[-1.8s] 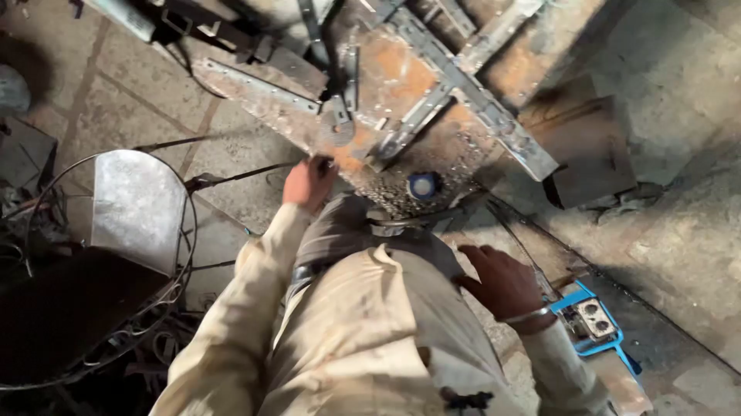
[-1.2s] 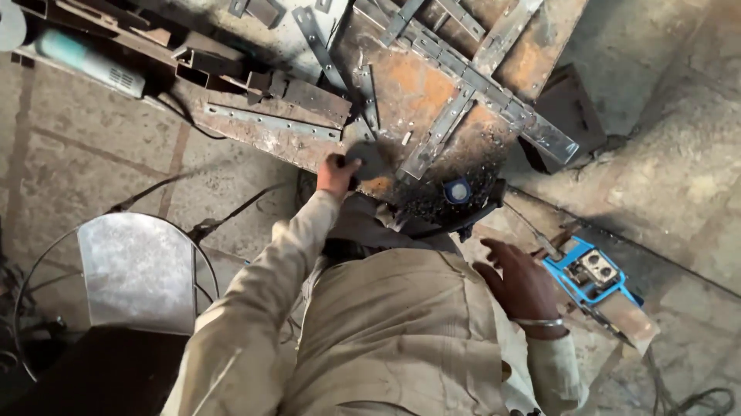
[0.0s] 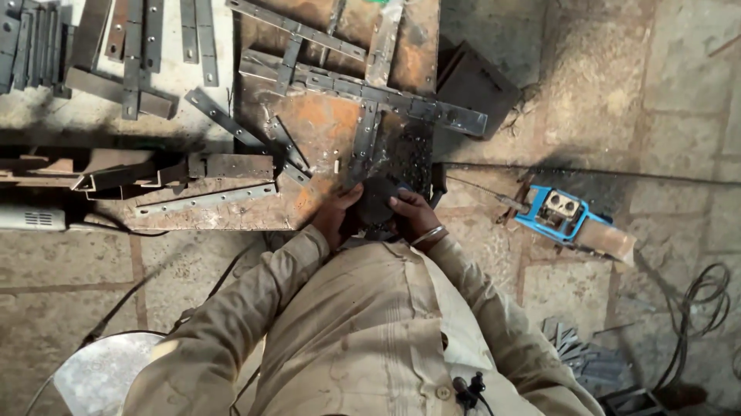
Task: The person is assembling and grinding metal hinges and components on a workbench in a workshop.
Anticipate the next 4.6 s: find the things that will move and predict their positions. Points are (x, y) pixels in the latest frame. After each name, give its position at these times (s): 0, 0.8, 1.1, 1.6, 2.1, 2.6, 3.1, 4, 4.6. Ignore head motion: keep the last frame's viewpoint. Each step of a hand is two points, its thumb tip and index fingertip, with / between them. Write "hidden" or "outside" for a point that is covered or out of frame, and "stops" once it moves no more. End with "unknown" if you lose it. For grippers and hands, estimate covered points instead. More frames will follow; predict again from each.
dark round cutting disc: (375, 200) (381, 192) (385, 194) (380, 185) (258, 134) (253, 96) stops
broken cutting disc fragment: hidden hidden hidden hidden (426, 170) (386, 190) (367, 217) (377, 196) (377, 196)
left hand: (360, 185)/(377, 187) (363, 179)/(386, 187) (370, 181)/(391, 194) (376, 188)/(364, 194) (253, 130)/(262, 143) (378, 197)/(380, 194) (365, 220)/(356, 218) (365, 189)/(371, 192) (377, 199)/(369, 199)
right hand: (393, 199)/(385, 194) (396, 193)/(386, 190) (396, 191)/(385, 193) (387, 193)/(392, 190) (419, 175)/(412, 178) (388, 201)/(387, 198) (373, 214)/(385, 213) (391, 184)/(387, 184) (421, 165)/(419, 167)

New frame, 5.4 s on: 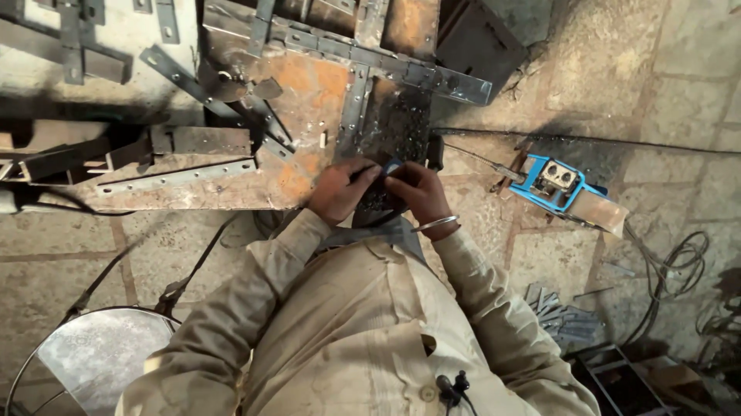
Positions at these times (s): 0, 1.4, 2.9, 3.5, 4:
left hand: (377, 174)/(377, 167) (339, 179)/(334, 164) (344, 152)/(340, 138) (348, 112)/(338, 90) (297, 58)/(270, 37)
right hand: (389, 179)/(390, 183) (444, 71)/(446, 81) (435, 84)/(441, 94) (431, 90)/(439, 95) (429, 91)/(437, 99)

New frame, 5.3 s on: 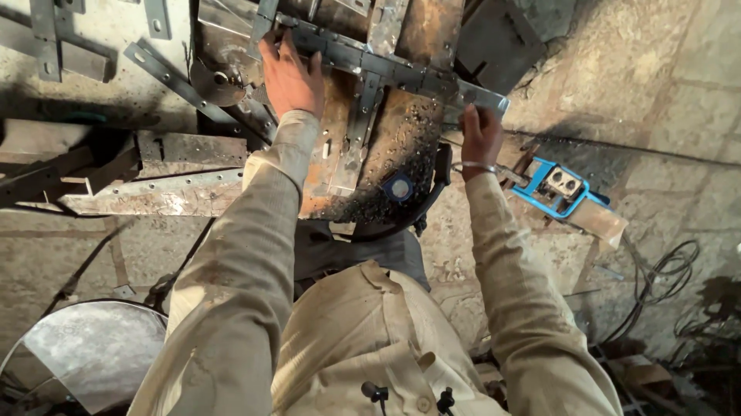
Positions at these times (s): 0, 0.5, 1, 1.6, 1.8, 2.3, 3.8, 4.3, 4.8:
left hand: (318, 55)/(285, 27) (321, 60)/(291, 33) (358, 157)/(343, 134) (376, 139)/(358, 124) (382, 125)/(355, 108) (377, 119)/(358, 102) (376, 125)/(358, 117) (372, 122)/(350, 109) (357, 175)/(338, 149)
right hand: (470, 106)/(464, 115) (412, 187)/(435, 170) (399, 198)/(406, 170) (392, 186)/(414, 162) (434, 168)/(459, 157) (457, 159)/(451, 164) (382, 94)/(378, 70) (393, 99)/(388, 66) (388, 98)/(377, 72)

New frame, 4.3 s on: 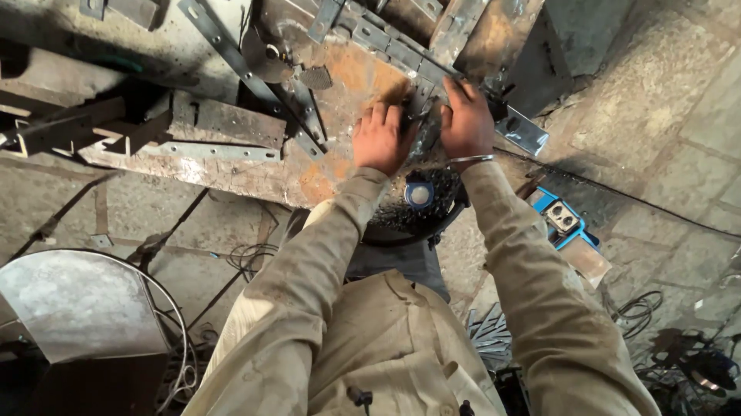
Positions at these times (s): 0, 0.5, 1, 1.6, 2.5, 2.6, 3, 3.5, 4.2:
short flat metal hinge strip with holes: (419, 104) (419, 104) (398, 99) (395, 149) (396, 109) (396, 107) (397, 111) (396, 111) (403, 159)
left hand: (417, 126)/(397, 110) (394, 177)/(381, 148) (394, 126)/(381, 120) (400, 192)/(400, 191) (395, 147)/(378, 126) (395, 144)/(378, 124) (398, 144)/(382, 138) (397, 142)/(382, 138) (399, 202)/(377, 193)
right hand: (444, 108)/(447, 75) (439, 106)/(436, 78) (439, 125)/(442, 97) (400, 171)/(395, 168) (416, 98)/(415, 81) (417, 102)/(421, 75) (423, 129)/(426, 102) (413, 130)/(419, 97) (419, 169)/(408, 135)

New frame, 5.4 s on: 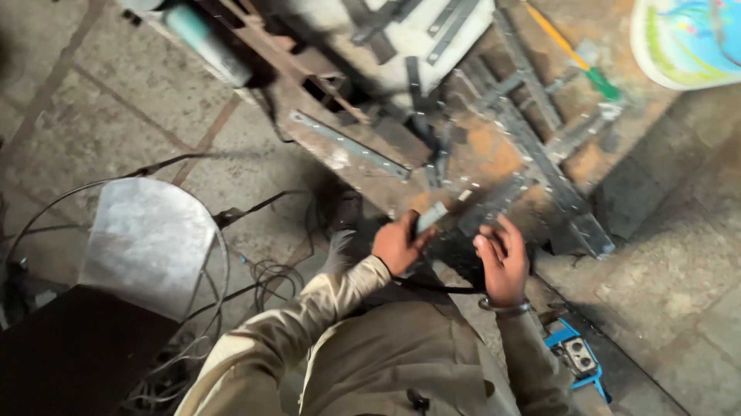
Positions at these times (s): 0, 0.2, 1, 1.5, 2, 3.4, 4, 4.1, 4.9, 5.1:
short flat metal hinge strip with holes: (430, 217) (342, 172) hidden hidden hidden (380, 98) (379, 101) stops
teal and grey angle grinder: (197, 38) (197, 38) (202, 30) (278, 245) outside (469, 205) (408, 179) (402, 173) (396, 155) (424, 163)
left hand: (434, 230)/(420, 218) (350, 178)/(339, 177) (234, 37)/(225, 64) (295, 233)/(298, 227) outside/(438, 373) (379, 114)/(372, 86) (377, 118)/(371, 79) stops
right hand: (481, 240)/(498, 216) (449, 249)/(464, 228) (430, 275)/(457, 260) (412, 281)/(413, 258) (533, 386)/(492, 332) (483, 202)/(497, 180) (439, 193)/(443, 167) (437, 189)/(440, 165) (436, 186)/(437, 160) (455, 186)/(458, 166)

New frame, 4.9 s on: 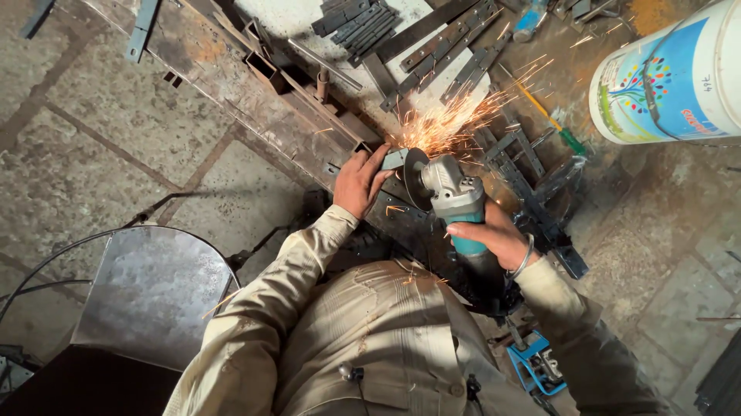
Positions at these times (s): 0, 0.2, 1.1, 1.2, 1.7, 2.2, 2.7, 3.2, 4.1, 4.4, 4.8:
short flat metal hinge strip with holes: (391, 161) (392, 160) (396, 158) (397, 157) (393, 158) (386, 156) (385, 157) (385, 155) (457, 216) (465, 217) (487, 226)
teal and grey angle grinder: (464, 225) (476, 225) (475, 232) (476, 225) (464, 220) (466, 215) (454, 213) (453, 218) (540, 290) (563, 317) (575, 329)
left hand: (390, 173)/(387, 143) (390, 174)/(388, 143) (391, 172)/(386, 139) (390, 171)/(385, 138) (389, 171)/(384, 140) (376, 159)/(367, 165) (377, 156)/(373, 157) (373, 151)/(374, 169) (452, 219)/(464, 210) (463, 239)/(464, 212) (486, 246)/(476, 236)
right hand: (454, 230)/(449, 206) (466, 228)/(463, 209) (458, 242)/(462, 204) (456, 232)/(473, 192) (443, 234)/(476, 194) (445, 228)/(474, 191) (433, 227)/(465, 193) (437, 228)/(454, 191) (538, 283)/(544, 269) (563, 315)/(566, 301) (577, 324)/(575, 313)

